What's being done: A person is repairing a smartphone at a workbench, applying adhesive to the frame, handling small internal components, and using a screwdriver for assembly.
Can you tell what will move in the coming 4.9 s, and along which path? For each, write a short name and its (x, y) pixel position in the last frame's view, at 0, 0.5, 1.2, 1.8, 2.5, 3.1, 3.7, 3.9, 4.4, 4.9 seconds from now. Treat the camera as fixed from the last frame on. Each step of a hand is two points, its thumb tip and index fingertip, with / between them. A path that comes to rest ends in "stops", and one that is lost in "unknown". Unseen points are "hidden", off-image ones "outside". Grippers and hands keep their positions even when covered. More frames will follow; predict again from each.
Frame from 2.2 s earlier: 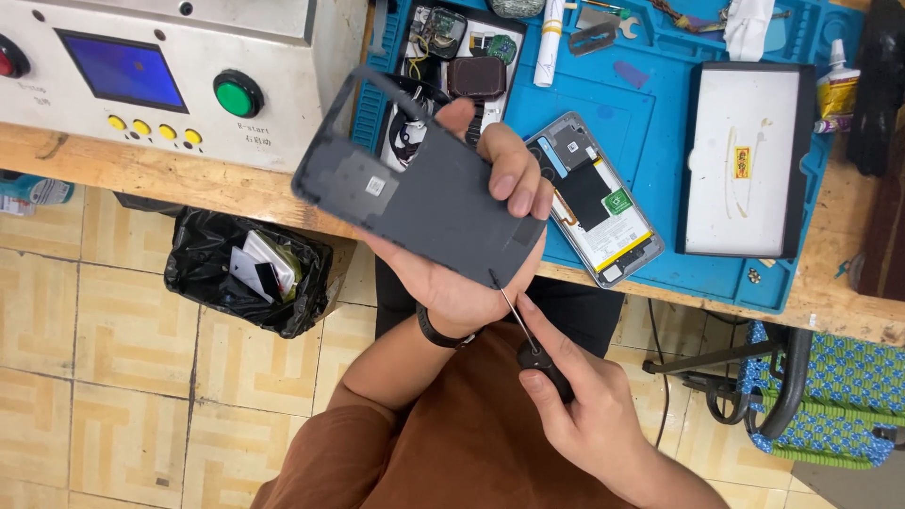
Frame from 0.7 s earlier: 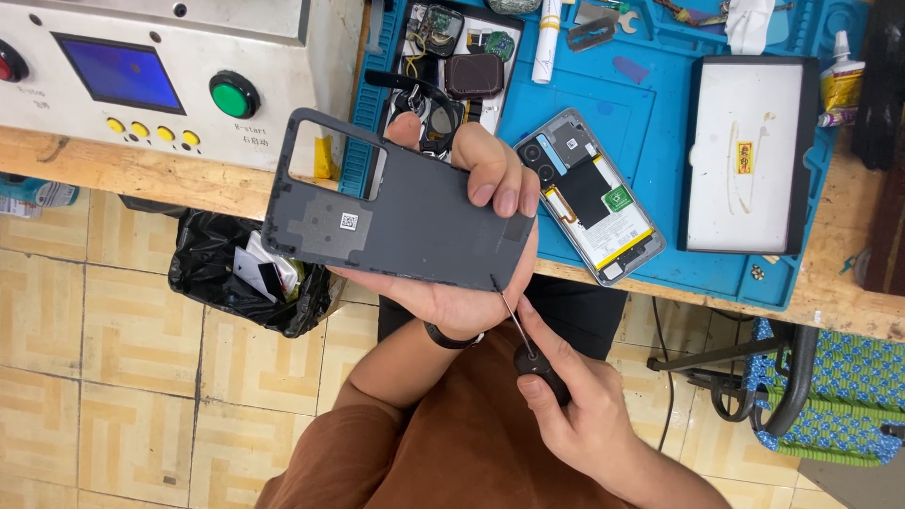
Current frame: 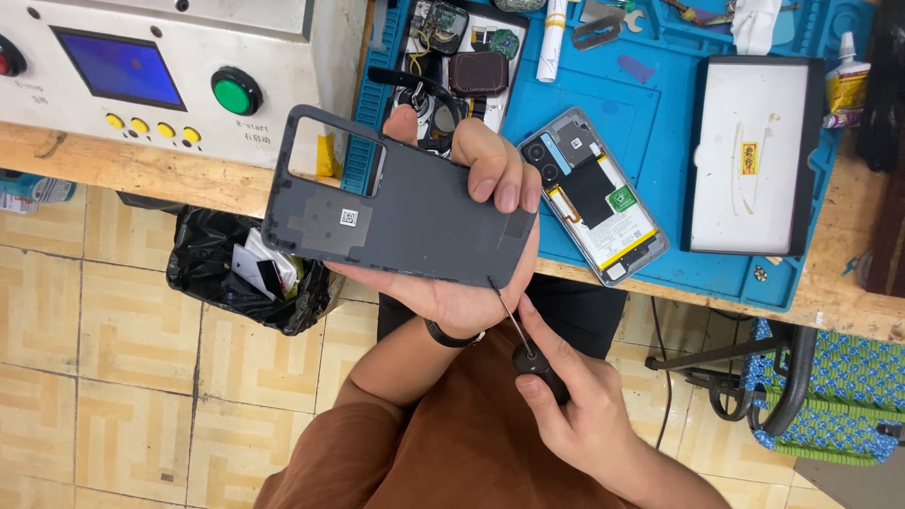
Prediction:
dark gray phone back cover: (399, 201) (396, 206) (401, 208) (409, 230) (418, 232) (421, 232) (416, 233) (416, 233) (436, 232) (463, 228)
black electric screwdriver tool: (540, 373) (543, 379) (542, 380) (532, 381) (529, 381) (528, 382) (525, 380) (524, 380) (522, 376) (509, 383)
left hand: (378, 227)/(435, 144) (370, 236)/(428, 160) (365, 238)/(431, 164) (382, 258)/(431, 191) (406, 245)/(442, 192) (418, 223)/(447, 192) (379, 252)/(449, 193) (380, 250)/(449, 193) (419, 224)/(469, 190) (454, 205)/(492, 178)
right hand: (525, 373)/(530, 309) (527, 379)/(530, 315) (526, 380)/(529, 316) (520, 385)/(518, 320) (515, 387)/(515, 321) (515, 386)/(516, 320) (513, 384)/(513, 317) (513, 385)/(512, 318) (511, 380)/(511, 312) (494, 391)/(493, 320)

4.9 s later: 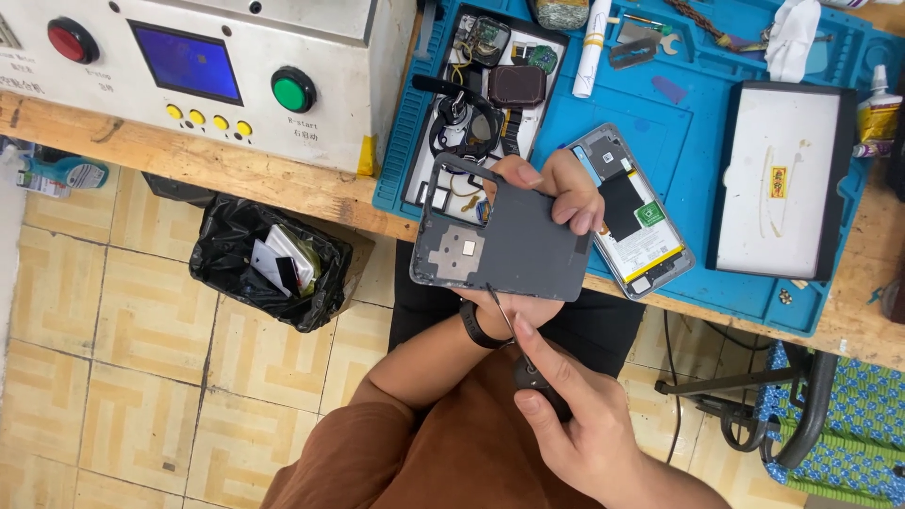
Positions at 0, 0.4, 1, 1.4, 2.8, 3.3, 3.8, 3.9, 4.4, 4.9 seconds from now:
dark gray phone back cover: (502, 232) (511, 235) (520, 238) (522, 237) (530, 238) (535, 239) (558, 254) (551, 270) (578, 322) (586, 362)
black electric screwdriver tool: (540, 386) (542, 384) (542, 385) (540, 383) (538, 377) (537, 379) (584, 405) (664, 404) (712, 387) (736, 412)
left hand: (495, 209)/(535, 185) (534, 199)/(549, 198) (465, 283)/(557, 194) (494, 245)/(557, 191) (522, 238)/(568, 202) (456, 283)/(574, 209) (511, 307)/(603, 244) (510, 302)/(610, 259) (592, 306)/(605, 286) (574, 319)/(578, 336)
right hand: (525, 393)/(527, 323) (527, 390)/(531, 319) (530, 392)/(533, 322) (528, 388)/(529, 316) (526, 383)/(524, 312) (525, 382)/(524, 311) (595, 410)/(589, 321) (665, 409)/(672, 325) (658, 365)/(707, 338) (677, 401)/(721, 370)

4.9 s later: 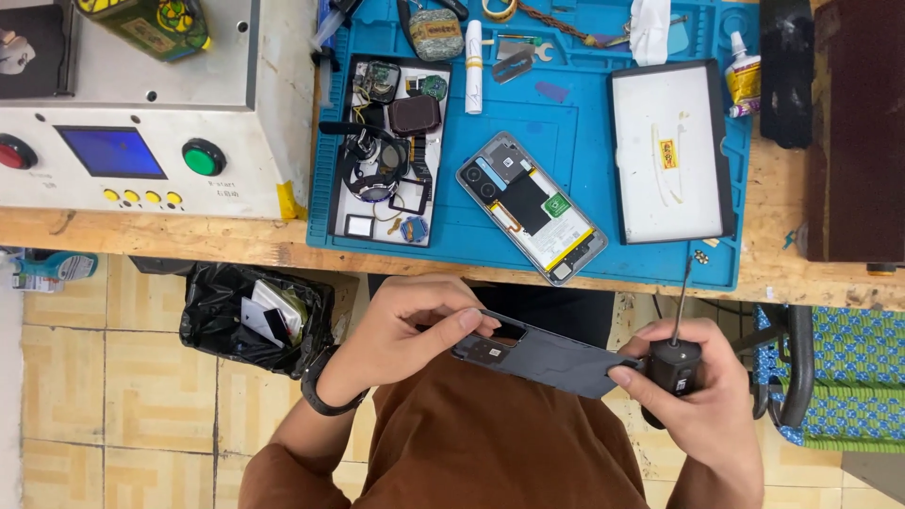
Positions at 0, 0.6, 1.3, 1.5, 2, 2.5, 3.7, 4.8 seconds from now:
dark gray phone back cover: (544, 356) (566, 309) (656, 167) (660, 178) stops
black electric screwdriver tool: (670, 376) (668, 362) (747, 378) (702, 427) (633, 487) (603, 452) (440, 416) (451, 417)
small silver razor blade: (515, 49) (515, 49) (515, 49) (515, 49) (515, 49) (515, 49) (525, 51) (525, 28)
left hand: (477, 315)/(489, 330) (482, 294)/(492, 255) (703, 270)/(755, 198) (637, 399)/(642, 377) (537, 477)/(499, 463) (516, 471)/(507, 441) (457, 342)/(478, 350) (477, 347)/(499, 353)
right hand: (618, 376)/(649, 339) (623, 351)/(673, 324) (709, 384)/(697, 351) (675, 446)/(648, 420) outside/(596, 506) (583, 487)/(562, 458) (542, 53)/(524, 45) (533, 26)/(532, 26)

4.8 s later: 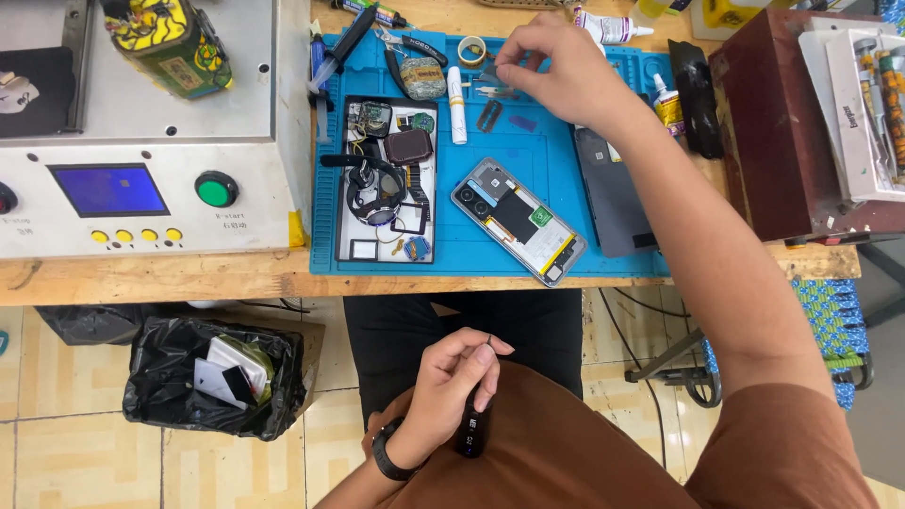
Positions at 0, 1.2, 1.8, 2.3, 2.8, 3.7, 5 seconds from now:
black electric screwdriver tool: (472, 421) (504, 402) (503, 398) (501, 395) (489, 406) (489, 411) (487, 419)
small silver razor blade: (493, 71) (525, 358) (519, 351) (515, 346) (511, 356) (511, 365) (498, 345)
left hand: (488, 349)/(508, 353) (538, 370)/(532, 346) (523, 353)/(524, 349) (522, 351)/(515, 362) (520, 360)/(505, 349) (515, 368)/(511, 356) (504, 350)/(498, 360)
right hand: (503, 68)/(502, 68) (534, 352)/(519, 334) (528, 340)/(519, 335) (528, 336)/(514, 333) (518, 340)/(504, 332) (515, 351)/(506, 343) (502, 330)/(491, 329)

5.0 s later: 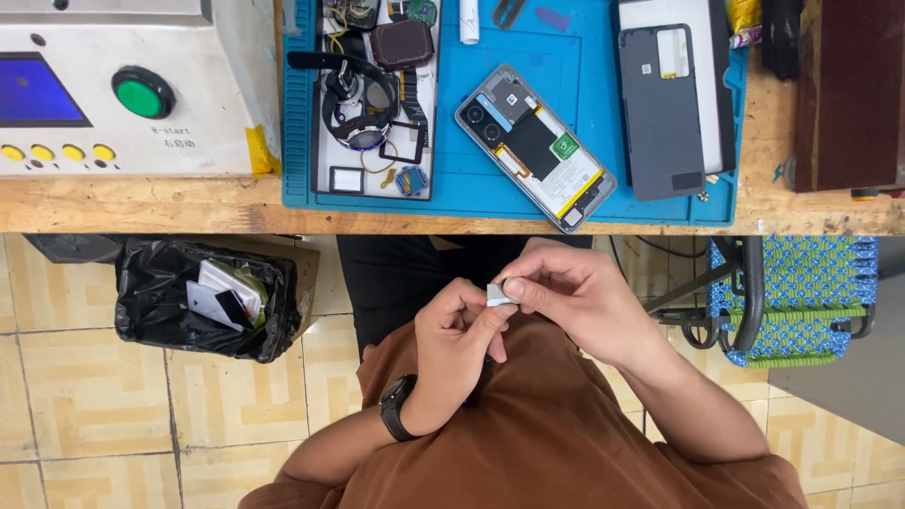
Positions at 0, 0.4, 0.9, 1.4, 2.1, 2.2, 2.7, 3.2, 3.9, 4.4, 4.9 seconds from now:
dark gray phone back cover: (662, 112) (662, 112) (662, 112) (662, 112) (662, 112) (662, 112) (662, 112) (662, 112) (666, 115) (533, 317) (367, 162)
black electric screwdriver tool: (482, 376) (464, 387) (431, 402) (420, 401) (525, 411) (527, 407) (555, 398) (625, 379) (770, 141) (622, 384) (608, 355)
small silver razor blade: (499, 294) (480, 292) (537, 103) outside stops
left hand: (507, 303)/(498, 313) (489, 303)/(483, 317) (415, 318)/(429, 305) (342, 347)/(352, 341) (416, 419)/(425, 397) (412, 415)/(425, 406) (443, 432)/(438, 432) (211, 360)/(200, 358) (242, 335)/(223, 350) (580, 266)/(534, 291) (348, 288)/(467, 132)
right hand: (506, 285)/(494, 283) (482, 288)/(469, 285) (545, 101)/(540, 115) (423, 379)/(406, 327) (510, 433)/(502, 429) (511, 431)/(505, 428) (522, 422)/(517, 432) (619, 414)/(590, 385) (714, 130)/(761, 107) (595, 329)/(605, 307) (577, 370)/(565, 285)

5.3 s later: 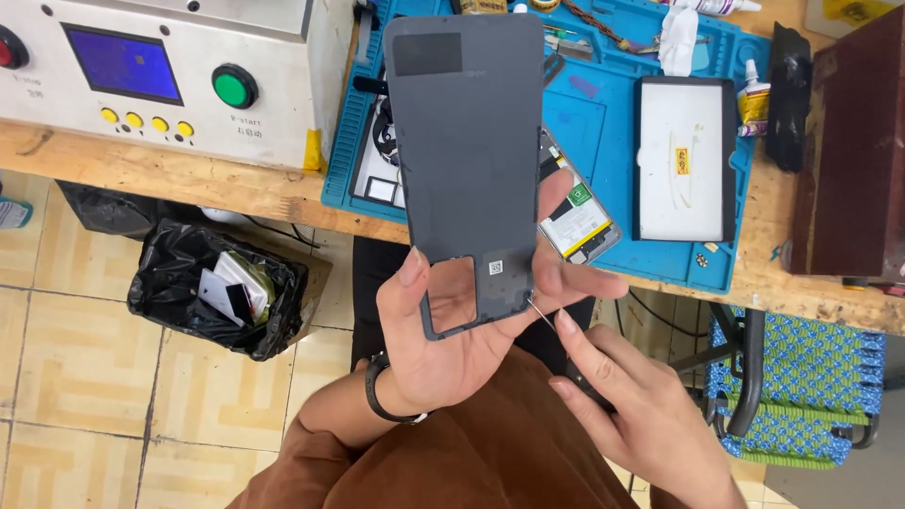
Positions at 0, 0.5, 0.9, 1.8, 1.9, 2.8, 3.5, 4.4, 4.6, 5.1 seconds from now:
dark gray phone back cover: (465, 173) (458, 171) (480, 170) (449, 164) (440, 165) (413, 172) (407, 169) (375, 168) (390, 173) (397, 171)
black electric screwdriver tool: (590, 386) (594, 387) (590, 381) (568, 371) (562, 370) (541, 368) (535, 373) (528, 394) (532, 383) (529, 385)
left hand: (411, 249)/(555, 190) (411, 258)/(544, 259) (417, 258)/(557, 260) (409, 262)/(529, 199) (403, 262)/(542, 246) (391, 274)/(502, 221) (390, 271)/(440, 317) (370, 268)/(425, 283) (379, 276)/(469, 212) (379, 276)/(465, 159)
right hand: (558, 388)/(563, 319) (563, 385)/(565, 314) (562, 380)/(562, 309) (538, 377)/(556, 301) (530, 374)/(551, 297) (512, 372)/(534, 294) (505, 372)/(525, 297) (498, 394)/(517, 315) (504, 380)/(525, 307) (500, 384)/(520, 309)

